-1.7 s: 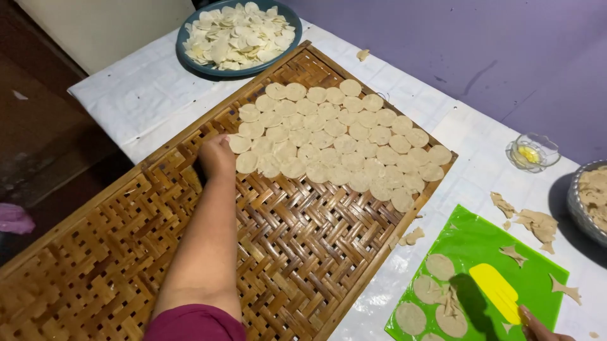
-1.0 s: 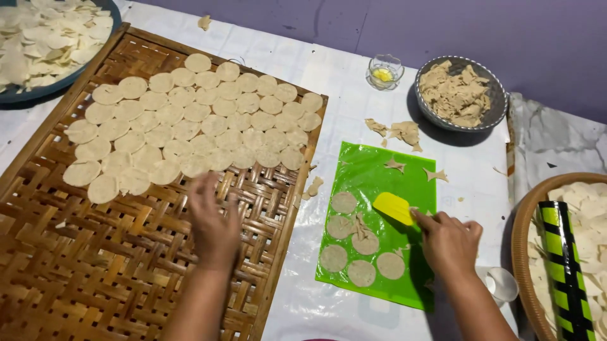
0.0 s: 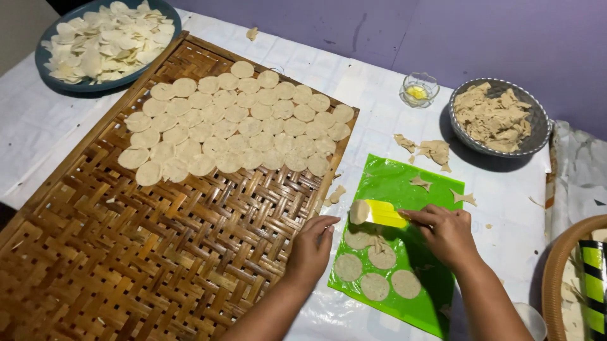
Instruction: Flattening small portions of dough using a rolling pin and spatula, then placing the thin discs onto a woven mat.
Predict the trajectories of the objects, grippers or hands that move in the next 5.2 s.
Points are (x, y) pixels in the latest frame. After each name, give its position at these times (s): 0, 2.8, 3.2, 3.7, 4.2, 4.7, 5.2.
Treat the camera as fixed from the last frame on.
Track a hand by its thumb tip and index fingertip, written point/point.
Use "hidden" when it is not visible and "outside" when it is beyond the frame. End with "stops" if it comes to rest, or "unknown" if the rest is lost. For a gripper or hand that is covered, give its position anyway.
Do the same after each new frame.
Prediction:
yellow spatula: (384, 214) (462, 239) (450, 299) (441, 295) (409, 295) (406, 273) (411, 272)
thin dough disc: (359, 211) hidden hidden (123, 134) stops
thin dough disc: (406, 283) (406, 283) (406, 283) (409, 274) (375, 276) (337, 227) (314, 174)
right hand: (410, 223)/(401, 214) (495, 271)/(491, 253) (483, 332)/(475, 311) (465, 326)/(459, 306) (449, 325)/(433, 298) (442, 301)/(432, 275) (443, 291)/(438, 277)

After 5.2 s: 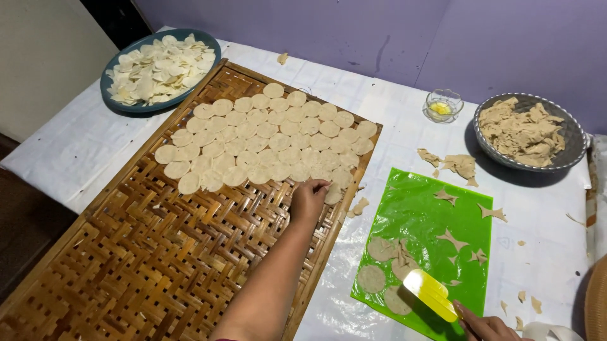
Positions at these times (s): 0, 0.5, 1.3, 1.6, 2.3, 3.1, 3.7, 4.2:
yellow spatula: (432, 296) (456, 283) (413, 267) (430, 249) (446, 270) (423, 284) (408, 281) (415, 281)
thin dough disc: (405, 268) (405, 268) (405, 268) (405, 268) (405, 268) (398, 266) (349, 237) (309, 190)
crumpled dough scrap: (401, 253) (401, 253) (402, 250) (411, 234) (452, 227) stops
left hand: (326, 190)/(329, 188) (316, 184)/(316, 184) (361, 272)/(369, 263) (358, 273)/(365, 264) (356, 272)/(363, 263) (354, 261)/(362, 256) (345, 236)/(347, 233) (303, 186)/(303, 185)
right hand: (466, 319)/(460, 303) (489, 323)/(486, 298) (444, 290)/(436, 281) (456, 277)/(451, 268) (473, 300)/(472, 285) (451, 317)/(444, 298) (439, 317)/(433, 293) (446, 310)/(442, 291)

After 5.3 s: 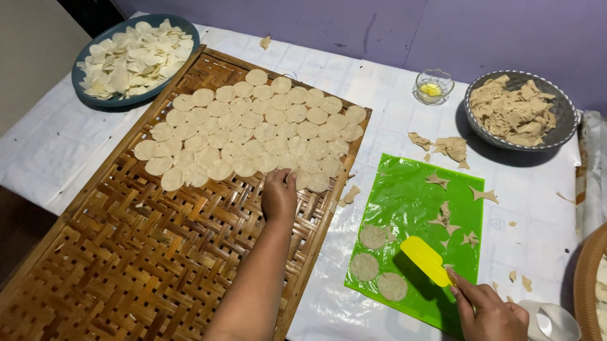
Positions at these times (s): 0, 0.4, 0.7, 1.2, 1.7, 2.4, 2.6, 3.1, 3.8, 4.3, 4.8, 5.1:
yellow spatula: (428, 261) (432, 268) (443, 307) (423, 303) (414, 300) (418, 283) (416, 279) (421, 280) (399, 255) (406, 247) (409, 245) (437, 242)
thin dough disc: (392, 286) (392, 286) (392, 286) (391, 284) (384, 283) (283, 203) (286, 192) (276, 183) stops
left hand: (292, 177)/(290, 175) (286, 176)/(281, 171) (285, 172)/(273, 162) (314, 206)/(310, 189) (374, 262)/(383, 266) (284, 202)/(285, 201) (278, 190)/(279, 185) (266, 180)/(267, 177) (322, 223)/(321, 205) (354, 266)/(359, 250) stops
right hand: (458, 295)/(453, 273) (465, 305)/(459, 283) (473, 340)/(467, 320) (458, 331)/(448, 311) (449, 329)/(437, 307) (456, 307)/(448, 283) (452, 301)/(446, 279) (456, 303)/(451, 281) (425, 283)/(422, 274) (427, 275)/(425, 268) (432, 274)/(431, 268) (460, 280)/(458, 260)

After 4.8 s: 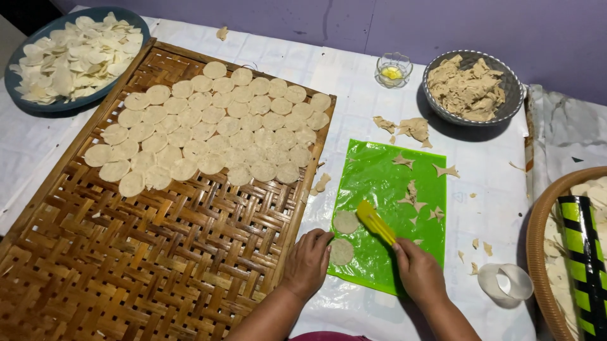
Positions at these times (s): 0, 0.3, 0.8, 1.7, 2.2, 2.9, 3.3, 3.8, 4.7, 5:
yellow spatula: (377, 224) (402, 218) (369, 243) (359, 234) (368, 230) (376, 230) (394, 222) (385, 265) (363, 256) (355, 260)
thin dough disc: (346, 222) (346, 222) (346, 222) (335, 220) (264, 195) (225, 177) stops
left hand: (326, 250)/(330, 234) (325, 249)/(329, 234) (324, 249)/(329, 233) (317, 221)/(327, 221) (253, 201)/(256, 196) (211, 173)/(213, 170) (209, 175)/(211, 176) (225, 182)/(225, 175) (303, 237)/(308, 228) (303, 229)/(320, 237)
right hand: (399, 248)/(398, 243) (424, 250)/(421, 233) (401, 267)/(393, 250) (391, 263)/(380, 241) (396, 257)/(390, 239) (407, 252)/(401, 236) (426, 251)/(420, 235) (418, 295)/(410, 273) (396, 283)/(385, 263) (397, 285)/(379, 262)

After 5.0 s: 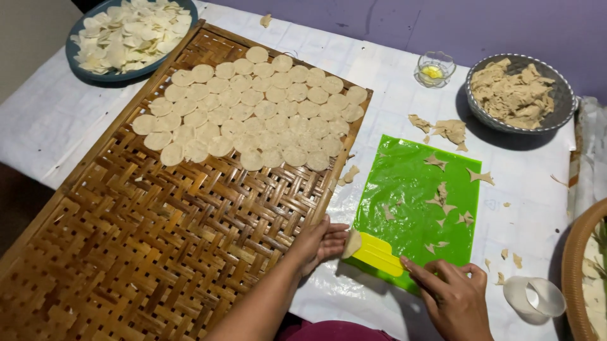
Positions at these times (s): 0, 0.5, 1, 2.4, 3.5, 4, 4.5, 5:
yellow spatula: (377, 255) (375, 256) (388, 243) (439, 264) (479, 131) (460, 118) (411, 131) (415, 165)
thin dough disc: (352, 243) (343, 249) (254, 183) (229, 157) stops
large flat dough scrap: (451, 131) (451, 131) (451, 131) (451, 131) (457, 117) (397, 148) (403, 144) (413, 155)
left hand: (327, 217)/(343, 227) (339, 236)/(343, 237) (246, 180)/(250, 176) (289, 189)/(279, 164) unknown
right hand: (418, 285)/(402, 260) (414, 283)/(400, 260) (424, 268)/(415, 249) (475, 294)/(471, 278) (482, 148)/(483, 145) (479, 135)/(473, 131) (443, 137)/(426, 134) (439, 190)/(429, 172)

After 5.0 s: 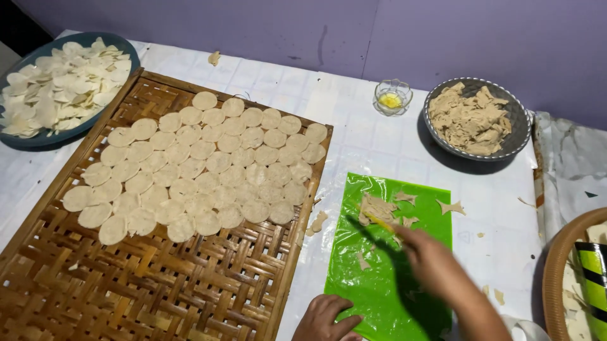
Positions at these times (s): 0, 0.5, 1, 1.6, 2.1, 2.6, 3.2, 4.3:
yellow spatula: (379, 222) (322, 236) (380, 235) (416, 258) (446, 226) (404, 211) (390, 232) (469, 235)
large flat dough scrap: (376, 208) (374, 212) (381, 212) (382, 218) (382, 218) (382, 218) (399, 213) (398, 219)
narrow dough scrap: (318, 222) (318, 215) (352, 212) (362, 228) (362, 228) (362, 228) hidden hidden
star-shaped dough scrap: (451, 207) (451, 207) (451, 207) (451, 207) (439, 203) hidden hidden hidden
star-shaped dough scrap: (405, 198) (405, 198) (405, 198) (405, 198) (405, 198) (385, 198) hidden hidden
left hand: (361, 336)/(357, 317) (347, 331)/(350, 311) (354, 329)/(348, 320) (359, 327)/(354, 322) (356, 322)/(353, 316) (350, 316)/(349, 310) (346, 313)/(345, 308) (343, 312)/(346, 305)
right hand: (406, 249)/(393, 227) (334, 274)/(328, 245) (391, 276)/(390, 249) (423, 298)/(425, 275) (445, 260)/(450, 240) (424, 240)/(414, 223) (398, 258)/(396, 233) (446, 275)/(471, 252)

